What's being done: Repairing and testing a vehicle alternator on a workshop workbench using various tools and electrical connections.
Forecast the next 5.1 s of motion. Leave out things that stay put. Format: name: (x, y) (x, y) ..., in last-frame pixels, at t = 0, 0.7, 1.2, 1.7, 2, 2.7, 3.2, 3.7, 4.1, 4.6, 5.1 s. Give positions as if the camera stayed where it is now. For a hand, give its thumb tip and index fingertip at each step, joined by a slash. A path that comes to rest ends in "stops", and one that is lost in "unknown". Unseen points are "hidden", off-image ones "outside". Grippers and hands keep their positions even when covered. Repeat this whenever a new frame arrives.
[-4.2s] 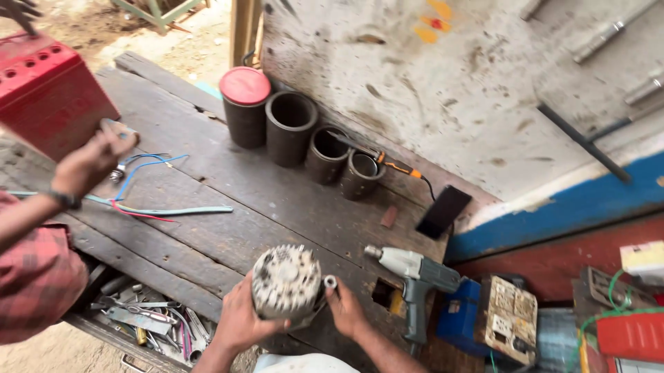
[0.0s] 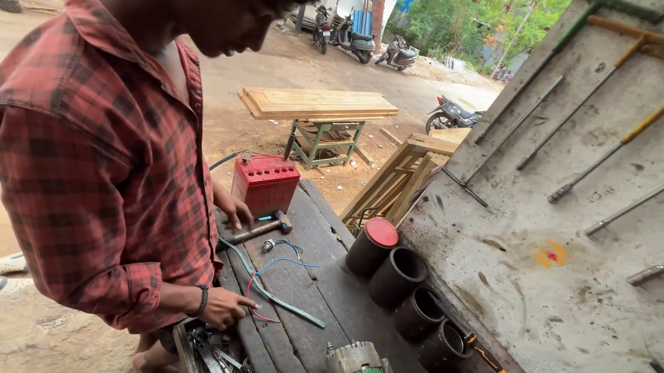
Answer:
grey-green cable with red and blue leads: (259, 290) (259, 290) (259, 290) (233, 279) (233, 278) (215, 293) (212, 306) (224, 314) (228, 309) (233, 318) (232, 310)
small test bulb with blue wires: (268, 246) (268, 246) (268, 246) (268, 246) (268, 246) (268, 246) (268, 246) (268, 246) (266, 258) (264, 273) (262, 288)
left hand: (238, 320)/(260, 316) outside (255, 314)/(257, 312) (259, 309)/(257, 307) (254, 297)/(253, 295) (233, 309)/(236, 306) (231, 319)/(239, 314) (233, 327)/(242, 322) (249, 323)/(254, 316) (272, 320)/(271, 327) (280, 320)/(275, 329)

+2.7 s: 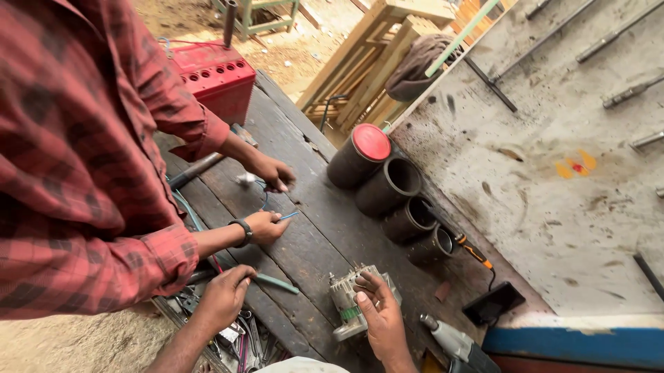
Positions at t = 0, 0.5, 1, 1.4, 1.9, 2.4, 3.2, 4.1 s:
grey-green cable with red and blue leads: (216, 259) (218, 275) (233, 277) (238, 274) (245, 278) (240, 267) stops
small test bulb with blue wires: (247, 180) (247, 180) (247, 180) (256, 203) (267, 229) (278, 255) (291, 260) (280, 257)
left hand: (248, 280)/(250, 274) (249, 292)/(257, 284) (254, 297)/(260, 289) (272, 292)/(274, 282) (294, 280)/(292, 283) (298, 273)/(296, 282) (236, 215)/(238, 211) (223, 229)/(241, 218)
right hand: (362, 295)/(363, 274) (330, 256)/(331, 240) (306, 243)/(309, 234) (312, 247)/(313, 245) (302, 284)/(299, 282) (303, 281)/(303, 293) (297, 284)/(297, 283) (304, 288)/(304, 289)

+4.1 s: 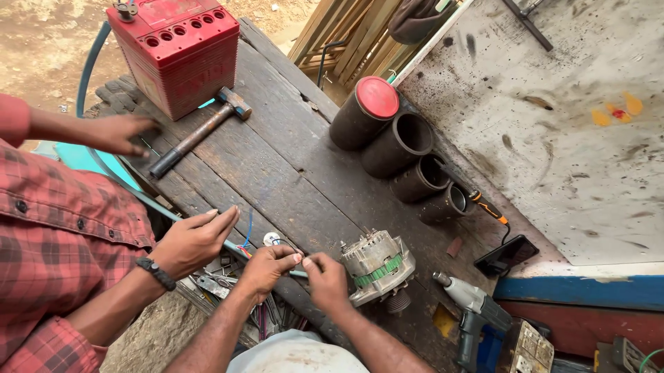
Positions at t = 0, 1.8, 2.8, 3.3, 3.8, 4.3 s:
silver alternator with green band: (377, 267) (373, 263) (372, 261) (376, 262) (368, 269) (345, 223)
grey-green cable with red and blue leads: (237, 250) (251, 246) (254, 247) (248, 244) (240, 248) (231, 229)
small test bulb with blue wires: (272, 240) (282, 225) (294, 221) (298, 218) (305, 220) (272, 198)
left hand: (208, 211)/(226, 197) (258, 202)/(253, 201) (312, 260)/(315, 242) (314, 250)/(320, 249) (322, 263)/(314, 270) (300, 235)/(296, 231)
right hand: (304, 263)/(304, 264) (387, 231)/(403, 228) (387, 231)/(385, 242) (389, 234)/(386, 244) (375, 240)/(381, 243) (364, 221)/(368, 210)

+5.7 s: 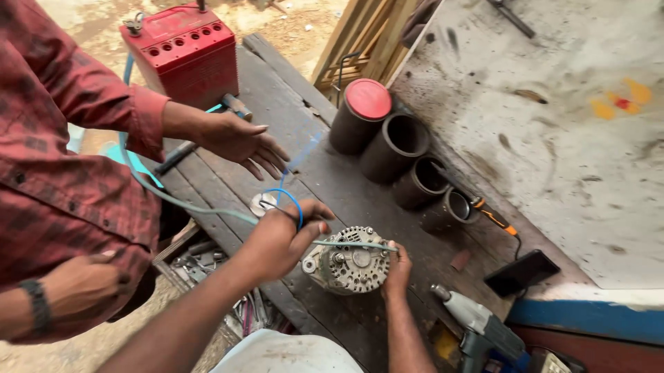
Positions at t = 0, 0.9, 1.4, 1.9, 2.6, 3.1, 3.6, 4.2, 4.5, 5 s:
grey-green cable with red and blue leads: (247, 218) (269, 239) (267, 246) (261, 251) (257, 254) (258, 257) (259, 261) (261, 258) (260, 255) (258, 260)
small test bulb with blue wires: (262, 204) (291, 251) (297, 246) (280, 250) hidden hidden hidden hidden hidden hidden
left hand: (321, 232)/(328, 221) (317, 242)/(338, 256) (305, 261)/(321, 264) (306, 264)/(314, 265) (316, 286)/(317, 283) (314, 262)/(321, 261) (315, 260)/(320, 260) (327, 256)/(331, 260) stops
right hand: (395, 245)/(388, 245) (333, 267)/(334, 258) (337, 246)/(344, 232) (316, 285)/(318, 278) (340, 280)/(341, 288) (338, 267)/(344, 249) (331, 262)/(348, 264) (332, 268)/(338, 259) (328, 268)/(344, 247) (344, 268)/(346, 238)

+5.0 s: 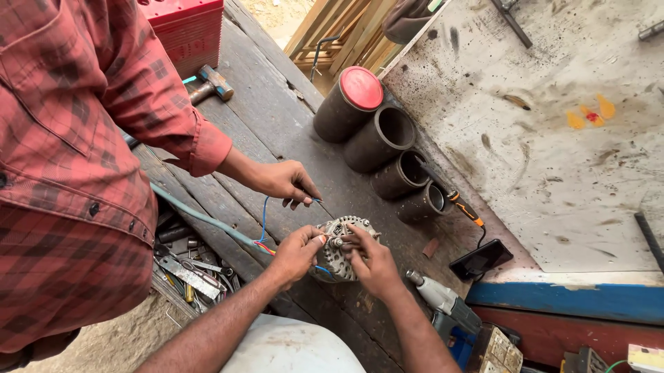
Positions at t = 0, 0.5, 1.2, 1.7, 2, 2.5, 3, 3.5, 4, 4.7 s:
left hand: (324, 238)/(325, 242) (325, 239)/(326, 241) (327, 249)/(332, 235) (332, 248)/(328, 235) (335, 249)/(331, 235) (334, 240)/(334, 230) (335, 238)/(334, 228) stops
right hand: (343, 252)/(346, 223) (348, 256)/(344, 222) (337, 250)/(336, 233) (339, 247)/(341, 236) (340, 245)/(341, 235) (341, 236)/(345, 225) (342, 234)/(341, 225) (344, 234)/(340, 219) (343, 232)/(346, 218) (345, 232)/(348, 223)

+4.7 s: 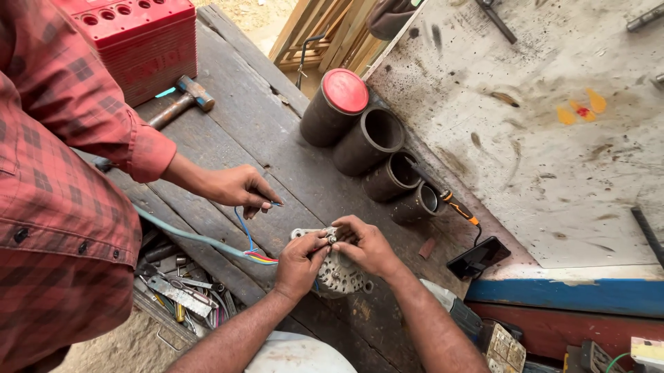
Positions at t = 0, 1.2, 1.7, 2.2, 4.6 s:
silver alternator with green band: (334, 265) (335, 251) (336, 247) stops
grey-green cable with red and blue leads: (249, 255) (247, 246) (252, 243) (251, 245) (253, 231)
left hand: (328, 248)/(324, 240) (328, 240)/(325, 223) (332, 238)/(326, 226) (335, 238)/(329, 226) (339, 236)/(334, 223)
right hand: (335, 244)/(338, 234) (313, 326)/(316, 325) (243, 331)/(235, 301) (245, 365)/(245, 343) unknown

